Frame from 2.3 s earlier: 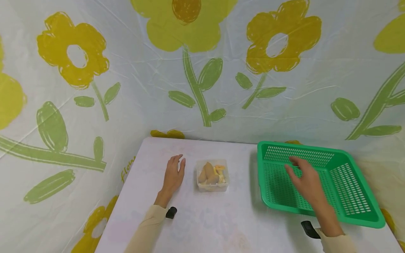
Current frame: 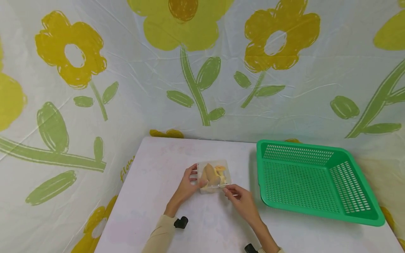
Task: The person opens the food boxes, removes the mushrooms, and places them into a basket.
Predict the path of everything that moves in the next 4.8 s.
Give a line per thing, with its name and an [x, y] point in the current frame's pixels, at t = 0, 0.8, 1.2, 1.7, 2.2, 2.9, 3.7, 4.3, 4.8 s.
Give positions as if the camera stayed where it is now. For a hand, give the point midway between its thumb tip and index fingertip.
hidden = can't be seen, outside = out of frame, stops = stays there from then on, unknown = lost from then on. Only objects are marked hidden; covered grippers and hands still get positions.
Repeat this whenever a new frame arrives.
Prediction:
right hand: [230, 190] [221, 187] [220, 187] [221, 185] [228, 178] [234, 168] [232, 157] [231, 148] [232, 142]

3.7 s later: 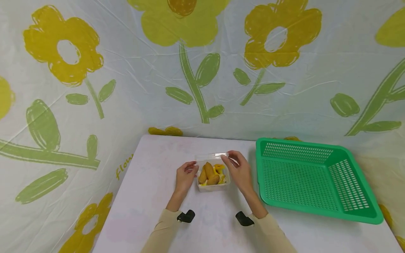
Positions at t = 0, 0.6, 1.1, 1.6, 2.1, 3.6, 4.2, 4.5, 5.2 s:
large brown mushroom: [211, 174] [211, 174] [211, 174] [211, 174] [211, 174] [211, 173] [219, 173] [227, 167] [257, 157]
right hand: [231, 155] [231, 146] [231, 140] [230, 144] [230, 148] [215, 169] [226, 164] [236, 159] [269, 148]

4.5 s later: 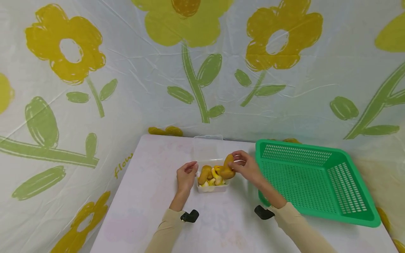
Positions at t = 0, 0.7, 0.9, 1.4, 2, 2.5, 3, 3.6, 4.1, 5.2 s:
large brown mushroom: [227, 167] [257, 157] [265, 155] [273, 159] [267, 166] [266, 168] stops
right hand: [236, 160] [268, 149] [277, 148] [283, 152] [275, 160] [275, 161] [273, 154] [265, 148] [246, 152] [218, 170]

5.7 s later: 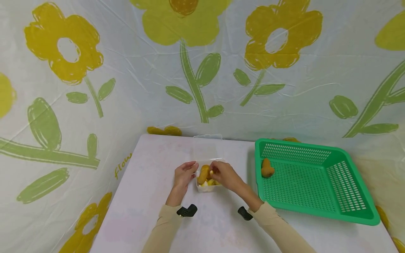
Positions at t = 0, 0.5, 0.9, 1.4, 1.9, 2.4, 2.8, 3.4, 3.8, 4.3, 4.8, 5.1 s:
small yellow and white mushroom: [213, 174] [219, 171] [226, 168] [246, 159] [264, 158] [276, 162] [280, 166] [280, 169] stops
right hand: [217, 173] [225, 165] [234, 160] [256, 153] [273, 151] [285, 155] [287, 160] [288, 162] [287, 159] [277, 155] [266, 154] [257, 156]

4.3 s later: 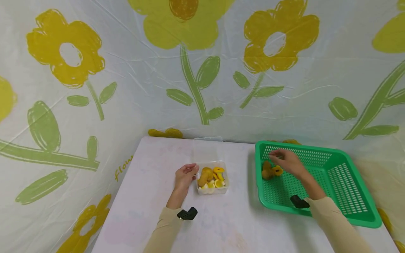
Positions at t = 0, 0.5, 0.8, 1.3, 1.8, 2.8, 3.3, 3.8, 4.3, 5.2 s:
large brown mushroom: [206, 176] [206, 176] [206, 176] [206, 176] [206, 176] [203, 179] [205, 178] [216, 173] [227, 167] [259, 160]
right hand: [277, 156] [266, 156] [257, 158] [237, 163] [220, 170] [209, 180] [211, 179] [221, 171] [234, 164] [269, 157]

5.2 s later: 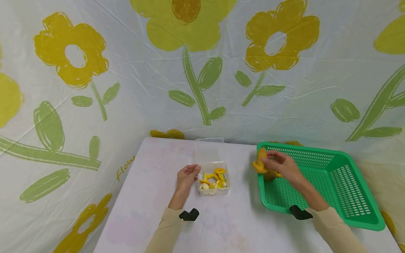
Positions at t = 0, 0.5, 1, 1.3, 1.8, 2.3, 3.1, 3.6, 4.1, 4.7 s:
large brown mushroom: [261, 161] [279, 163] [292, 168] [292, 172] [291, 173] stops
right hand: [271, 158] [290, 159] [301, 165] [303, 170] [299, 168] [294, 162] [274, 158] [255, 159] [235, 165] [221, 175]

